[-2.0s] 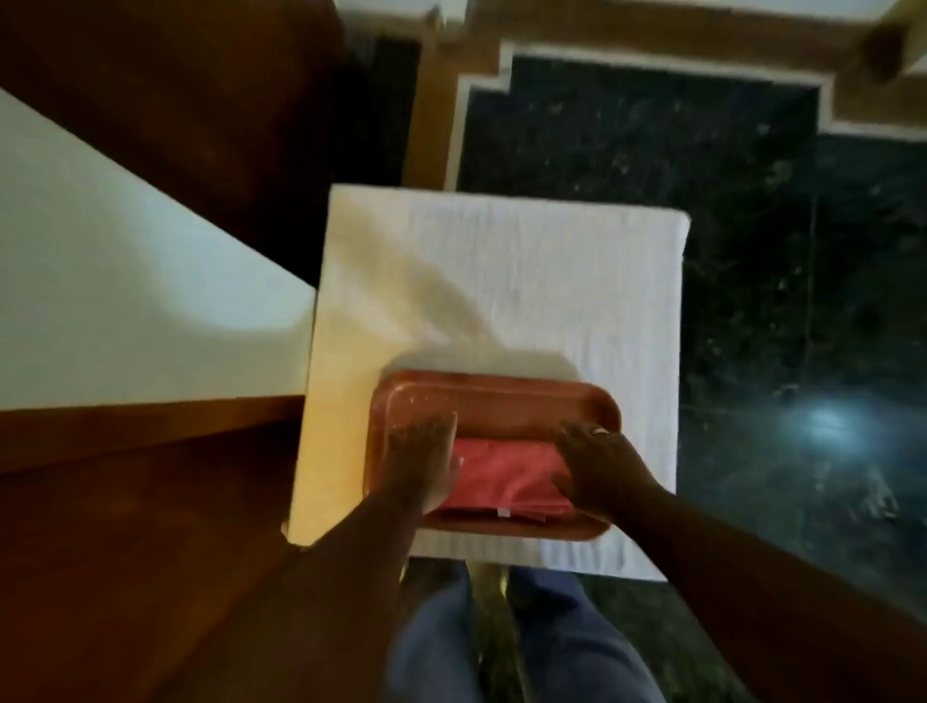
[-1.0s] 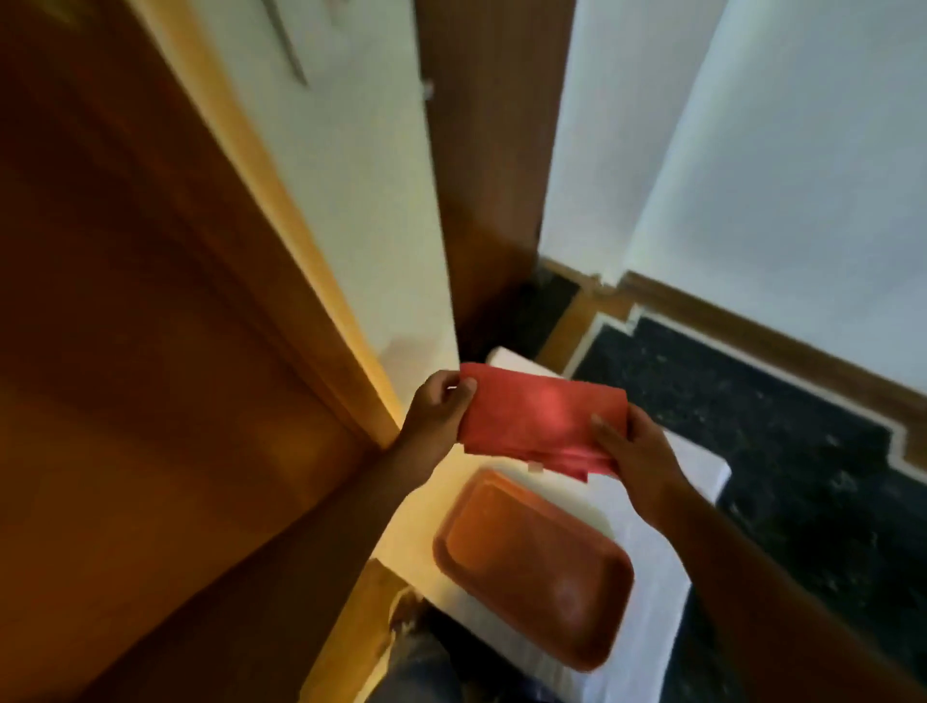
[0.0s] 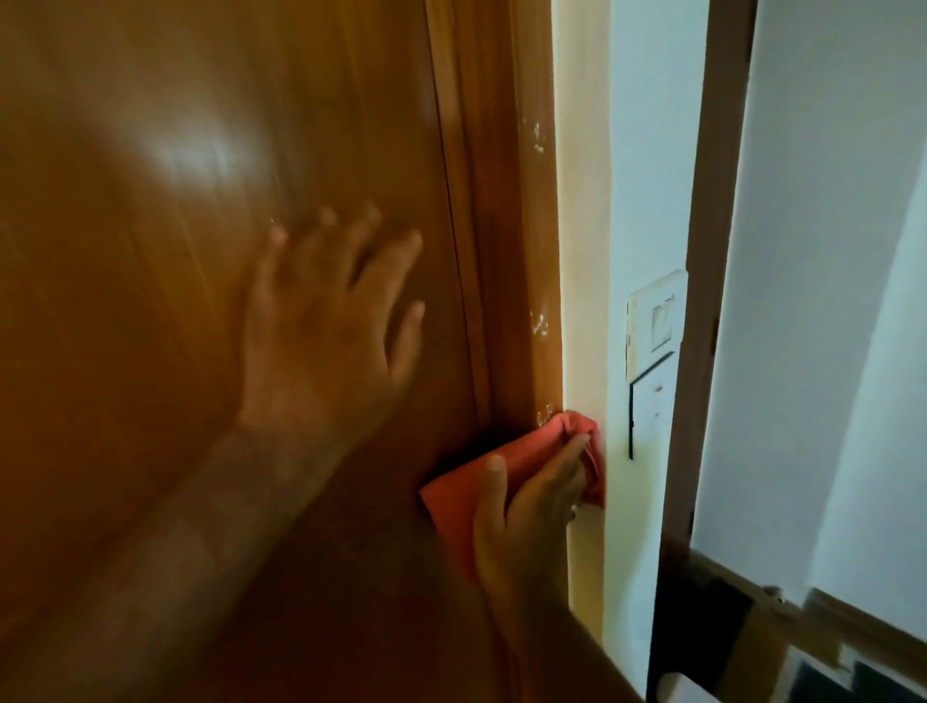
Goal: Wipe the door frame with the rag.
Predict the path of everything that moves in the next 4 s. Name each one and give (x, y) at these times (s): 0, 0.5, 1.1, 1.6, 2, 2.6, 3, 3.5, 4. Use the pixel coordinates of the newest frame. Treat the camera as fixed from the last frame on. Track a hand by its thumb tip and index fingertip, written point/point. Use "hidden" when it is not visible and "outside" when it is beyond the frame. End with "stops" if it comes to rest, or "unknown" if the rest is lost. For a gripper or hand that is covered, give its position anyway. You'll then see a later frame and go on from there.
red cloth rag: (510, 478) (512, 236) (513, 76) (511, 49) outside outside outside outside outside
left hand: (418, 300)/(398, 224) (374, 187)/(330, 65) (375, 187)/(329, 65) outside outside outside outside unknown
right hand: (492, 452)/(577, 424) (440, 260)/(528, 195) (436, 138)/(511, 17) (467, 102)/outside outside outside outside outside unknown

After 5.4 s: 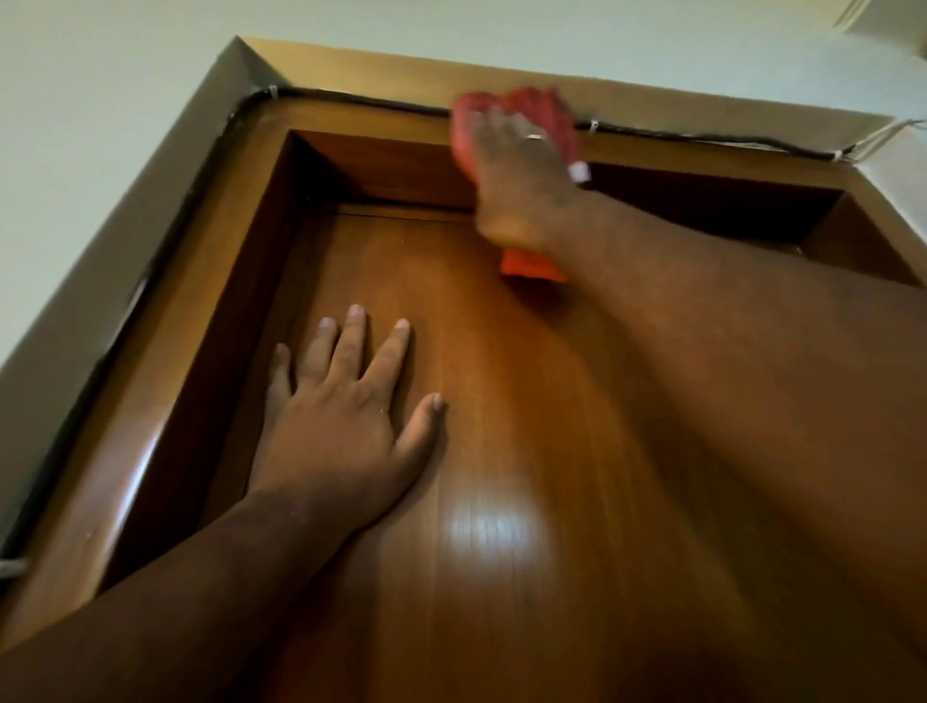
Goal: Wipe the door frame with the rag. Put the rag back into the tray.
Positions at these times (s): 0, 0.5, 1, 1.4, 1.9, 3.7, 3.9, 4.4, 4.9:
red cloth rag: (521, 167) (700, 192) (916, 222) outside outside hidden hidden hidden hidden
left hand: (438, 388)/(399, 307) (443, 395)/(404, 320) (817, 469)/(737, 356) (816, 498)/(723, 412) (837, 496)/(739, 400) outside unknown

